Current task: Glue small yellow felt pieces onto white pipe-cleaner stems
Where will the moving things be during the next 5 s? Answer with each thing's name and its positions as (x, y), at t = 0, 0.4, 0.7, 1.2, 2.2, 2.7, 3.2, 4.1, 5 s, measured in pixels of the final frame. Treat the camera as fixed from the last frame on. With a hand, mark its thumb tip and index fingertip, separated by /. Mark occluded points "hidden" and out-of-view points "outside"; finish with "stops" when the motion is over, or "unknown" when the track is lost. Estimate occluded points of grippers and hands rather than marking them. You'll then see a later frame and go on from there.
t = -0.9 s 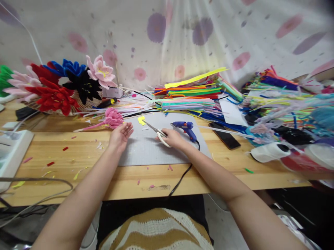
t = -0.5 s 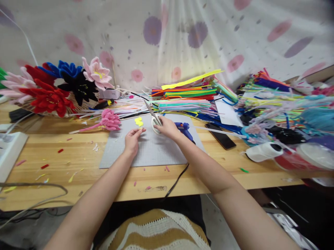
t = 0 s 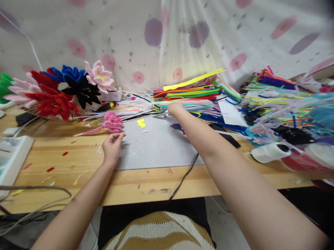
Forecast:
white-handled scissors: (163, 117) (166, 116) (164, 115) (170, 115) stops
short white pipe-cleaner stem: (124, 135) (138, 131) (145, 129) (156, 125) stops
left hand: (124, 134)/(123, 135) (154, 122)/(154, 122) (156, 124)/(158, 124) (155, 126)/(155, 124) (135, 121)/(138, 124) (137, 128)/(136, 131) (141, 128)/(140, 123) (131, 127)/(130, 123) (135, 127)/(132, 123)
right hand: (169, 113)/(169, 110) (170, 114)/(169, 112) (168, 112)/(168, 110) (165, 129)/(158, 122) (159, 129)/(157, 128) (160, 126)/(160, 128) (158, 126)/(160, 129) (158, 129)/(158, 125) (146, 124)/(146, 118)

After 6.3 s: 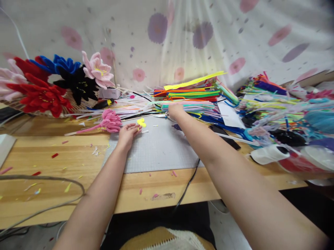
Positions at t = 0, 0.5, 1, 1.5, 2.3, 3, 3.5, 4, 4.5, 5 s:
white-handled scissors: (165, 115) (166, 111) (159, 118) (158, 135) (155, 137) (156, 134) (166, 111) (166, 116) (172, 116) (172, 116)
short white pipe-cleaner stem: hidden hidden hidden (134, 125) (133, 125) (133, 124) (136, 127) (139, 129) (142, 132) (145, 132)
left hand: (139, 128)/(135, 125) (138, 124)/(134, 122) (136, 125)/(133, 122) (131, 126)/(130, 125) (131, 126)/(130, 125) (134, 126)/(131, 125) (140, 129)/(138, 124) (143, 131)/(140, 123) (141, 130)/(140, 124) (144, 132)/(144, 122)
right hand: (170, 114)/(170, 112) (171, 112)/(170, 107) (160, 121)/(164, 120) (157, 133)/(155, 144) (153, 128)/(151, 145) (153, 127)/(153, 138) (169, 116)/(169, 112) (166, 112)/(166, 110) (156, 129)/(156, 126) (151, 132)/(147, 125)

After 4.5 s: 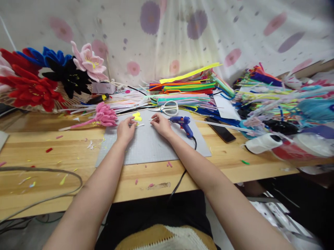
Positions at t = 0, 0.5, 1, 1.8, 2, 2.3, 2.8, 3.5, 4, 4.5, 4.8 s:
blue hot glue gun: (182, 123) (182, 123) (182, 123) (182, 123) (182, 123) (182, 123) (183, 123) (166, 126) stops
short white pipe-cleaner stem: (137, 126) (141, 126) stops
left hand: (136, 123)/(136, 117) (139, 126)/(139, 116) (141, 125)/(142, 118) (145, 128)/(146, 125) (144, 128)/(145, 128) (143, 129)/(144, 130) stops
right hand: (152, 123)/(151, 119) (146, 125)/(143, 118) (149, 125)/(145, 117) (151, 125)/(150, 117) (151, 126)/(150, 118) (154, 129)/(153, 128) (179, 130)/(185, 129) (160, 131)/(161, 132) (159, 133)/(157, 130) stops

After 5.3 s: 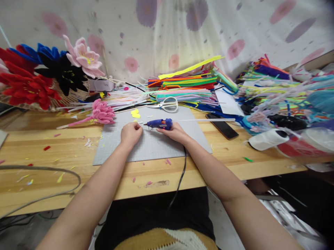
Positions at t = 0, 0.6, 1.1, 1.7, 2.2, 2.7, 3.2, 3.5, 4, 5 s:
blue hot glue gun: (162, 124) (161, 125) (161, 124) (175, 115) stops
short white pipe-cleaner stem: (141, 124) (141, 123) (141, 123) (133, 121) (127, 126) (126, 129) (127, 129) (126, 129) (130, 130) (145, 128)
small yellow felt piece: hidden hidden hidden (134, 122) (134, 122) (134, 122) (134, 122) (134, 121) (143, 113) (148, 128)
left hand: (141, 128)/(141, 130) (141, 128)/(141, 130) (141, 128)/(142, 130) (133, 122)/(133, 124) (126, 120)/(126, 121) (125, 119)/(124, 121) (125, 119)/(125, 121) (123, 119)/(123, 120) (129, 119)/(128, 121) (144, 128)/(145, 130)
right hand: (157, 130)/(156, 127) (156, 130)/(156, 127) (157, 130)/(158, 129) (170, 118)/(173, 119) (181, 132)/(187, 131) (141, 121)/(136, 116) (139, 119)/(134, 115) (135, 124)/(131, 117) (142, 114)/(145, 108) (147, 128)/(151, 122)

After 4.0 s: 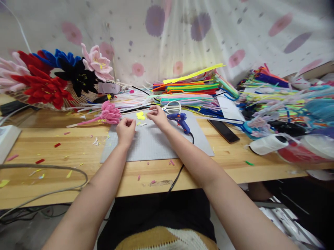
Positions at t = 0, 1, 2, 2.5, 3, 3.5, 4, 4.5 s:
short white pipe-cleaner stem: (136, 131) (150, 130) (147, 129) (151, 132) (150, 132) (149, 128) stops
small yellow felt piece: (148, 115) (152, 130) (152, 130) (153, 133) (152, 132) (151, 127) stops
left hand: (135, 120)/(134, 122) (149, 129)/(150, 131) (146, 124)/(147, 123) (154, 129)/(151, 133) (154, 130)/(150, 133) (151, 124)/(148, 127) (152, 126)/(150, 127) (152, 126)/(151, 128)
right hand: (147, 116)/(150, 110) (152, 129)/(156, 124) (153, 129)/(156, 120) (154, 131)/(152, 120) (154, 131)/(152, 120) (150, 128)/(154, 121) (153, 128)/(157, 121) (153, 127)/(157, 122)

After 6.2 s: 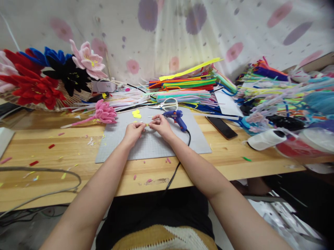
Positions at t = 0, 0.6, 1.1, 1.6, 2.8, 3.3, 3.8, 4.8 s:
left hand: (148, 123)/(147, 126) (149, 124)/(145, 128) (149, 124)/(144, 125) (148, 124)/(140, 125) (149, 123)/(148, 124) stops

